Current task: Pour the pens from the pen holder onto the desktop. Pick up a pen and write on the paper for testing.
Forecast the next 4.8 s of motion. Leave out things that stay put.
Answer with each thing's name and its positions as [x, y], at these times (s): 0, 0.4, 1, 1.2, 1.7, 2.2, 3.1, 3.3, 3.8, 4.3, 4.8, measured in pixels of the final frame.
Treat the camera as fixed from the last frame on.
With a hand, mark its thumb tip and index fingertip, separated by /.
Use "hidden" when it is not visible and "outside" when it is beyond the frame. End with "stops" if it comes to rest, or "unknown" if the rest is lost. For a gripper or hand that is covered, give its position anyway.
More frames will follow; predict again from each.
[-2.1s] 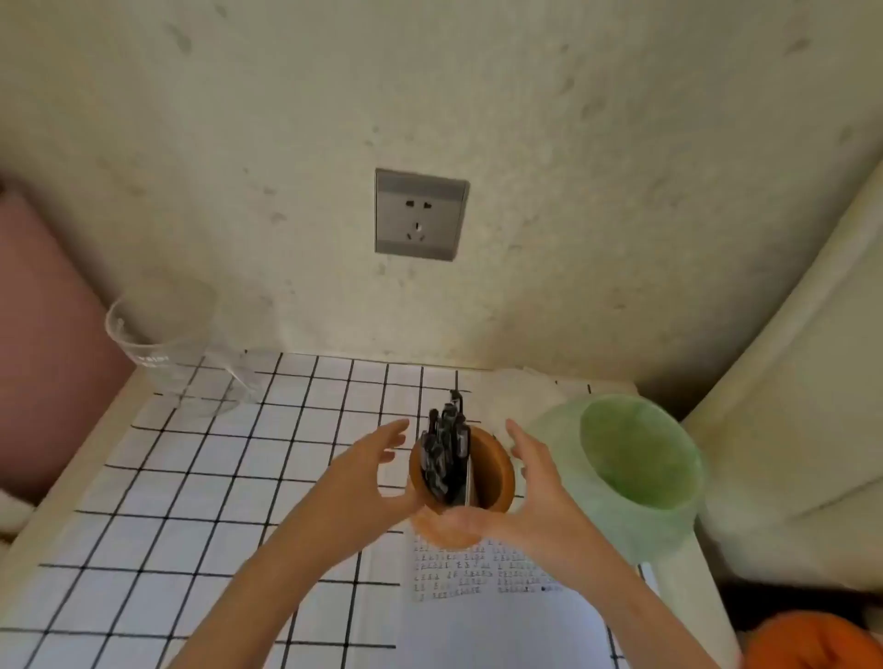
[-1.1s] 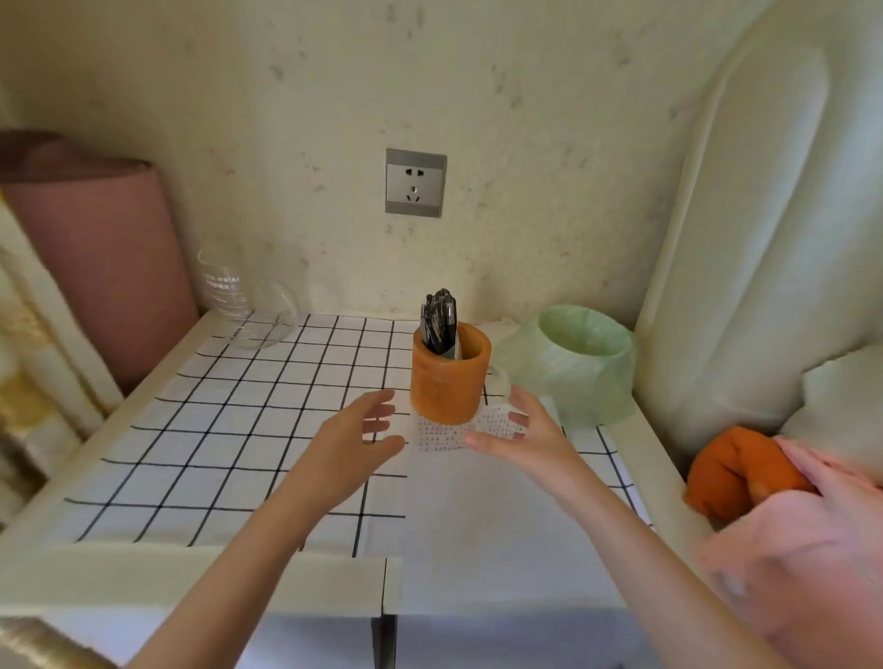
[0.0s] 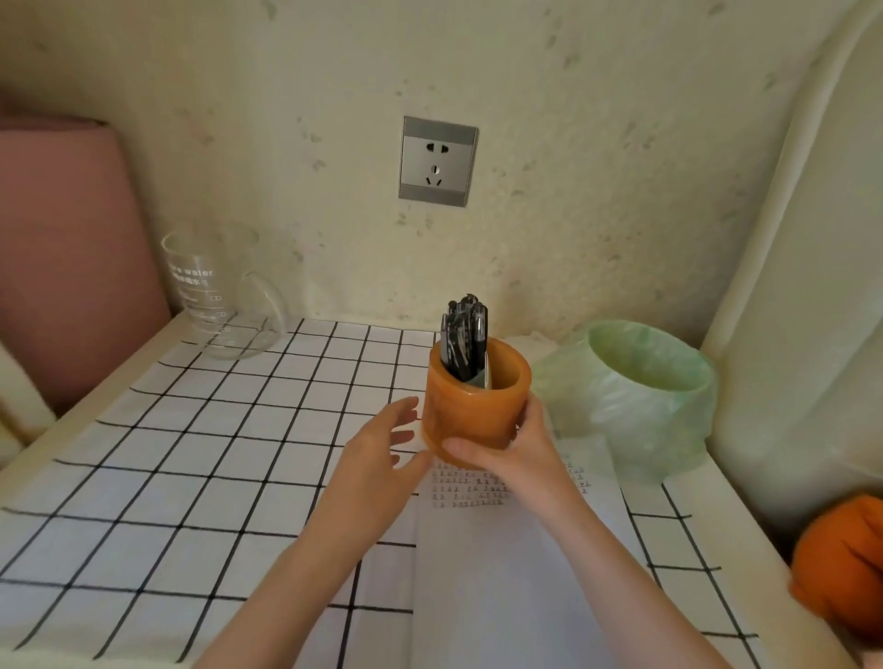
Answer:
orange pen holder: [475, 404] [473, 406] [502, 459] [505, 454] [505, 456] [533, 436] [490, 392] stops
bunch of black gel pens: [464, 339] [462, 339] [411, 481] [407, 480] [398, 502] [365, 491] [369, 498] [369, 501] [345, 496] [343, 495] [339, 492]
left hand: [434, 443]/[418, 386] [429, 446]/[413, 389] [432, 448]/[409, 404] [391, 452]/[393, 431] [452, 574]/[427, 437] [395, 524]/[397, 435] [394, 569]/[400, 438] [376, 583]/[390, 442] [350, 542]/[348, 558] [343, 492]/[318, 449] [341, 480]/[338, 430]
right hand: [441, 444]/[501, 373] [434, 422]/[496, 357] [469, 518]/[487, 401] [480, 513]/[489, 398] [499, 518]/[483, 407] [510, 496]/[540, 377] [447, 407]/[523, 352] [473, 412]/[502, 367] [410, 466]/[411, 435] [386, 472]/[398, 439] [349, 520]/[344, 492]

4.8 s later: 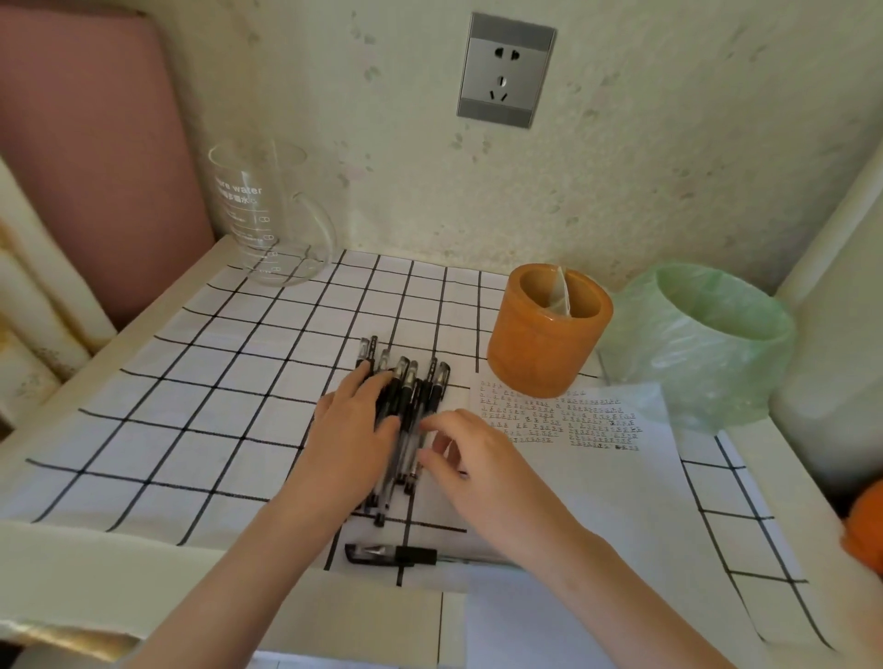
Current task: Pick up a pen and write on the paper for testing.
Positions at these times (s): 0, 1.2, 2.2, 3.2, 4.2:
black gel pen: [430, 557] [592, 426] [672, 403] [578, 416] [573, 416]
left hand: [394, 406]/[390, 358] [514, 451]/[540, 441] [523, 543]/[536, 460] [541, 555]/[543, 476] [539, 561]/[545, 482]
right hand: [408, 443]/[401, 417] [558, 411]/[553, 418] [627, 382]/[601, 374] [519, 412]/[535, 449] [516, 420]/[543, 450]

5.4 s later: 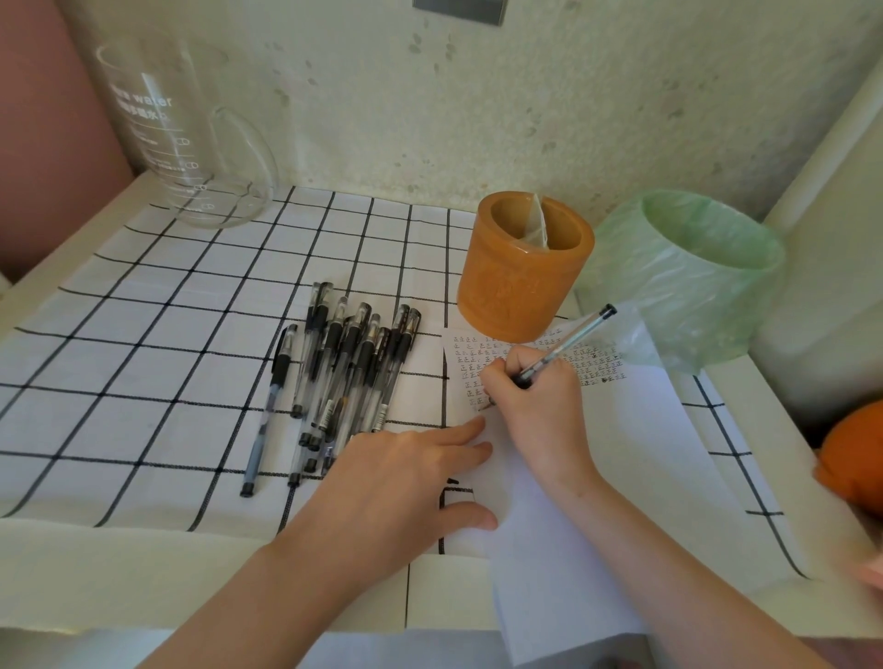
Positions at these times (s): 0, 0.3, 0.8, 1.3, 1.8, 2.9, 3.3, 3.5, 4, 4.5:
black gel pen: [552, 356] [551, 356] [551, 358] [591, 379] [572, 364] [530, 381] [560, 349] [517, 344] [538, 358] [538, 358]
black gel pen: hidden hidden hidden hidden hidden [407, 350] [407, 350] [407, 350] [445, 365] [531, 393]
left hand: [515, 511]/[520, 428] [512, 512]/[518, 430] [514, 512]/[517, 429] [514, 508]/[513, 428] [444, 405]/[464, 328] [464, 406]/[446, 445] [432, 365]/[411, 361] [422, 386]/[393, 366] [427, 371]/[408, 382] [514, 379]/[498, 425]
right hand: [490, 366]/[515, 394] [489, 364]/[516, 397] [492, 366]/[521, 395] [530, 335]/[517, 387] [503, 333]/[542, 373] [486, 376]/[480, 392] [529, 316]/[501, 354] [531, 324]/[500, 362] [485, 362]/[466, 393] [470, 366]/[463, 365]

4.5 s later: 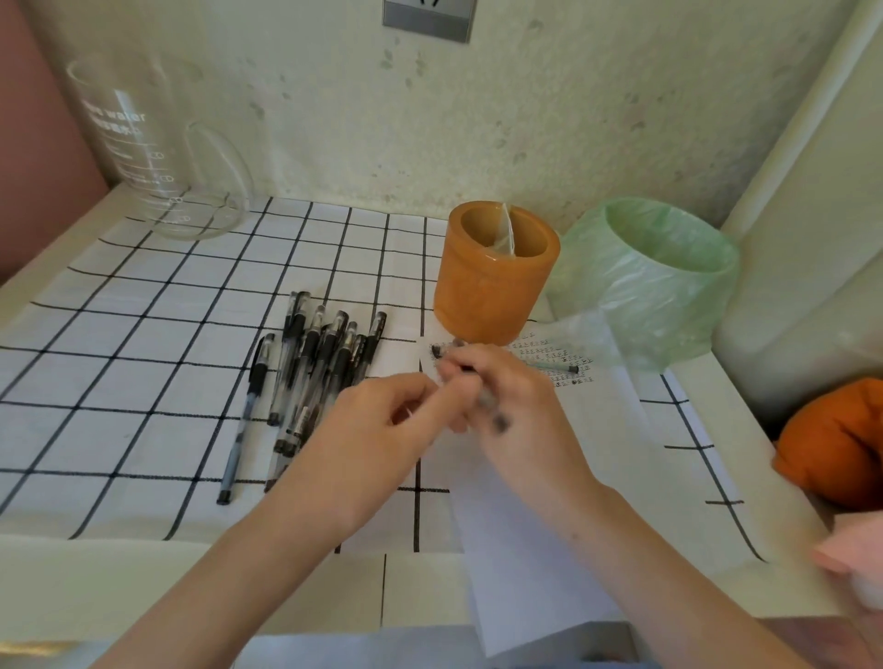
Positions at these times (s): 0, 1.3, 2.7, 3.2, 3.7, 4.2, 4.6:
black gel pen: [479, 393] [546, 350] [530, 356] [527, 356] [529, 355] [526, 357] [549, 345]
left hand: [478, 382]/[466, 425] [473, 457]/[479, 401] [473, 476]/[475, 398] [473, 476]/[475, 398] [473, 475]/[475, 397] [475, 476]/[478, 398] [444, 406]/[434, 319]
right hand: [441, 370]/[435, 370] [509, 336]/[483, 338] [468, 365]/[484, 397] [471, 367]/[486, 399] [467, 367]/[480, 399] [472, 368]/[490, 399] [496, 323]/[499, 347]

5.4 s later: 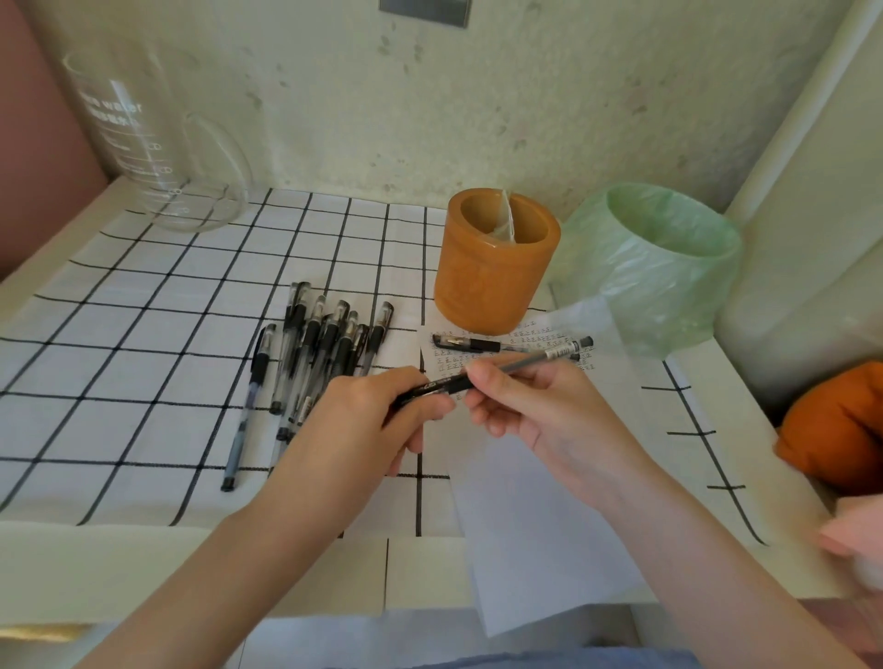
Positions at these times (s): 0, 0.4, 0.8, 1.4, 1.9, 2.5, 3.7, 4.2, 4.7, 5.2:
black gel pen: [494, 371] [480, 375] [484, 358] [468, 347] stops
black gel pen: [375, 341] [375, 341] [375, 341] [441, 352] [506, 339] [497, 346] [510, 346] [510, 349] [548, 322] [541, 358]
left hand: [452, 395]/[435, 430] [478, 407]/[443, 440] [386, 379]/[373, 358] [428, 372]/[430, 373] [465, 392]/[472, 365] [467, 361]/[490, 392] [481, 372]/[494, 416] [468, 382]/[491, 414] [482, 459]/[488, 402] [481, 469]/[480, 383]
right hand: [475, 374]/[459, 384] [467, 364]/[452, 397] [496, 356]/[470, 373] [454, 377]/[433, 316] [485, 328]/[472, 344] [477, 344]/[474, 359] [472, 356]/[487, 381] [474, 358]/[489, 378] [526, 314]/[508, 311] [466, 342]/[486, 371]

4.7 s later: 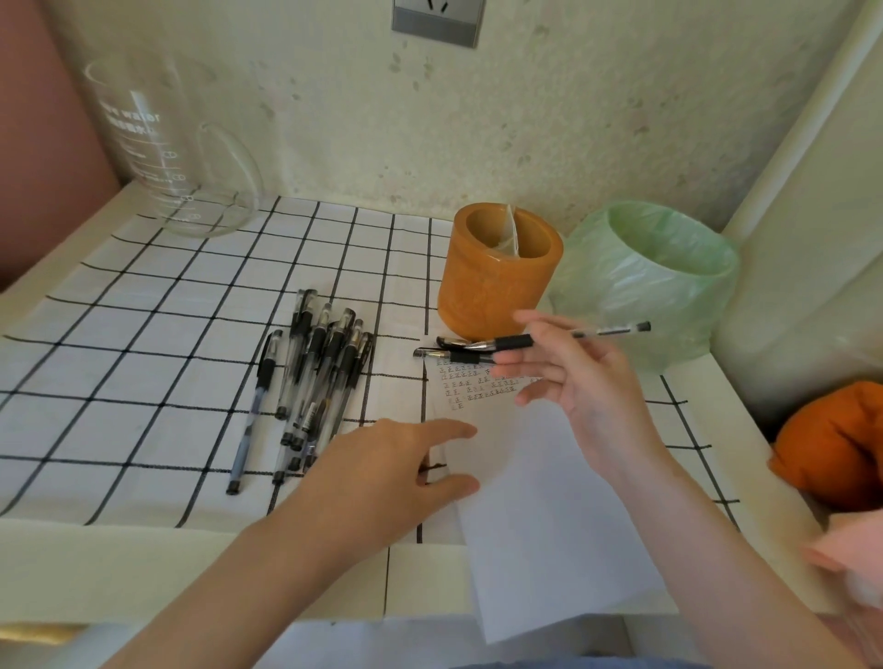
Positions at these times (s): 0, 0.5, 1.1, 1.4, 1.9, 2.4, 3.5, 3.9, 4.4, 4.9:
black gel pen: [552, 337] [547, 371] [544, 366] [541, 365] [541, 365] [543, 366] [560, 360] [535, 360] [511, 371] [505, 389]
left hand: [484, 469]/[490, 412] [482, 478]/[482, 393] [478, 479]/[479, 395] [477, 477]/[480, 393] [476, 476]/[477, 393] [476, 478]/[477, 395] [426, 390]/[440, 333] [461, 401]/[429, 304] [464, 411]/[433, 441] [464, 420]/[446, 438]
right hand: [530, 327]/[511, 323] [469, 353]/[489, 381] [486, 363]/[508, 391] [485, 363]/[503, 390] [487, 369]/[513, 394] [487, 365]/[512, 392] [494, 326]/[501, 359] [486, 343]/[474, 376] [461, 368]/[480, 395] [457, 398]/[465, 411]

